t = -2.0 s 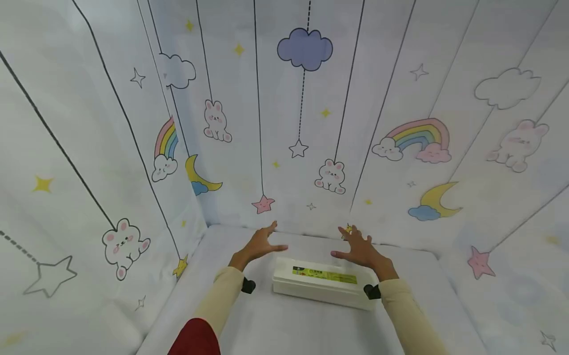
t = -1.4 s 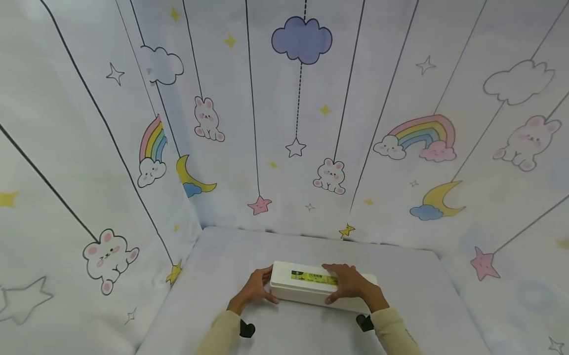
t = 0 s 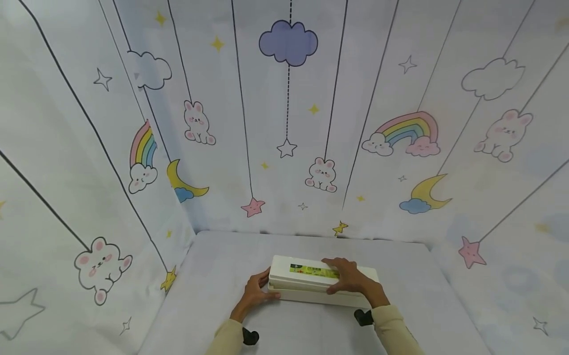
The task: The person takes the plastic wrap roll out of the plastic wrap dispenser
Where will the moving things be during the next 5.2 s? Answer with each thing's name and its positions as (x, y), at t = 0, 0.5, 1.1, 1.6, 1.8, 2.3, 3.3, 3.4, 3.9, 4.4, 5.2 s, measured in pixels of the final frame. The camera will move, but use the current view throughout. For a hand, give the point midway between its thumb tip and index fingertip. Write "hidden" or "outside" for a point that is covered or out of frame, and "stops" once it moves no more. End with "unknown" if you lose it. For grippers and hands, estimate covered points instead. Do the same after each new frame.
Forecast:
white dispenser lid with green label: (324, 273) (325, 271) (327, 267) (332, 265) (332, 265) (334, 265) (344, 264) (345, 264) (349, 265) (356, 265) (361, 266)
right hand: (326, 278) (328, 276) (329, 271) (333, 267) (333, 268) (335, 268) (343, 267) (344, 267) (349, 267) (355, 267) (361, 269)

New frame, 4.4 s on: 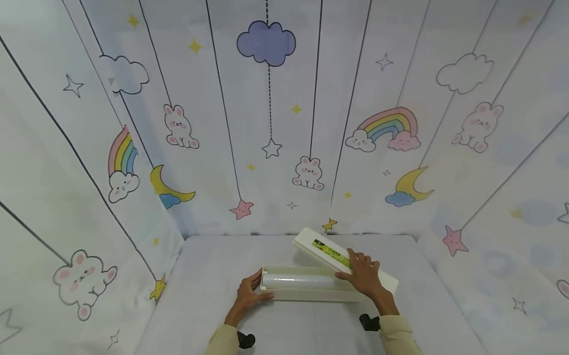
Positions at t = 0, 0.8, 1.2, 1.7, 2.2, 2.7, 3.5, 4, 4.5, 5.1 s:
white dispenser lid with green label: (345, 260) (351, 261) (354, 263) (358, 263) (364, 264) (371, 267) (382, 272) (389, 274) (394, 277) (398, 280)
right hand: (344, 263) (351, 264) (354, 266) (358, 265) (365, 266) (370, 268) (382, 273) (389, 275) (393, 278) (396, 281)

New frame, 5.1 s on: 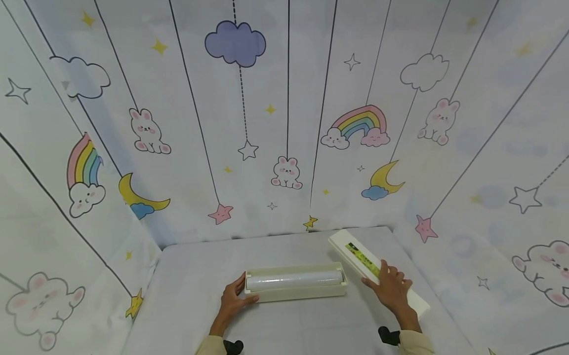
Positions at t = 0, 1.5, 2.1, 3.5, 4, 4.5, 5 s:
white dispenser lid with green label: (377, 270) (383, 283) (385, 287) (386, 292) (386, 295) (386, 297) (386, 300)
right hand: (375, 272) (383, 282) (384, 287) (385, 292) (385, 294) (384, 297) (384, 299)

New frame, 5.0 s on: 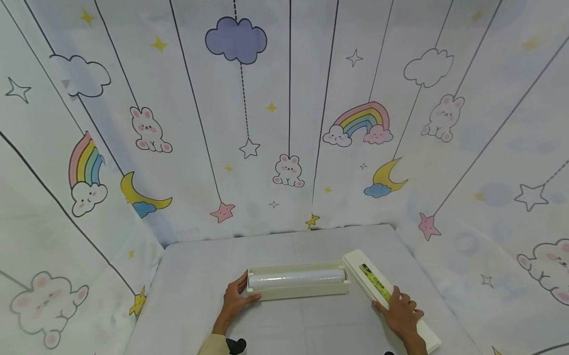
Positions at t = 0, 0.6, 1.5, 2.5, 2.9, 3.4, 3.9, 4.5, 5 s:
white dispenser lid with green label: (389, 298) (388, 298) (387, 298) (380, 289) stops
right hand: (387, 297) (386, 298) (385, 299) (343, 257) (330, 274) (324, 276) (321, 276) (324, 275) (326, 272)

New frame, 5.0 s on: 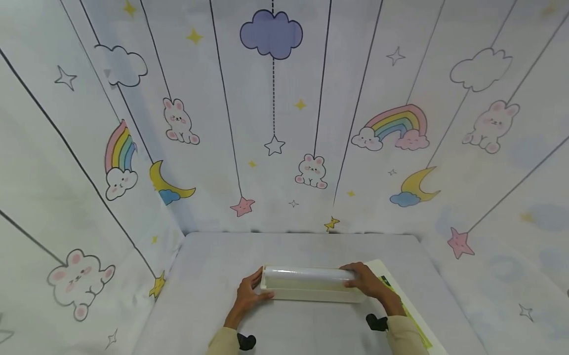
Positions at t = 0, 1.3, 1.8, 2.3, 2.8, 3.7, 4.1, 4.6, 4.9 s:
plastic wrap roll: (313, 275) (317, 266) (316, 264) (312, 260) (312, 259) (311, 254) stops
right hand: (343, 280) (345, 270) (343, 267) (340, 265) (338, 263) (339, 257) stops

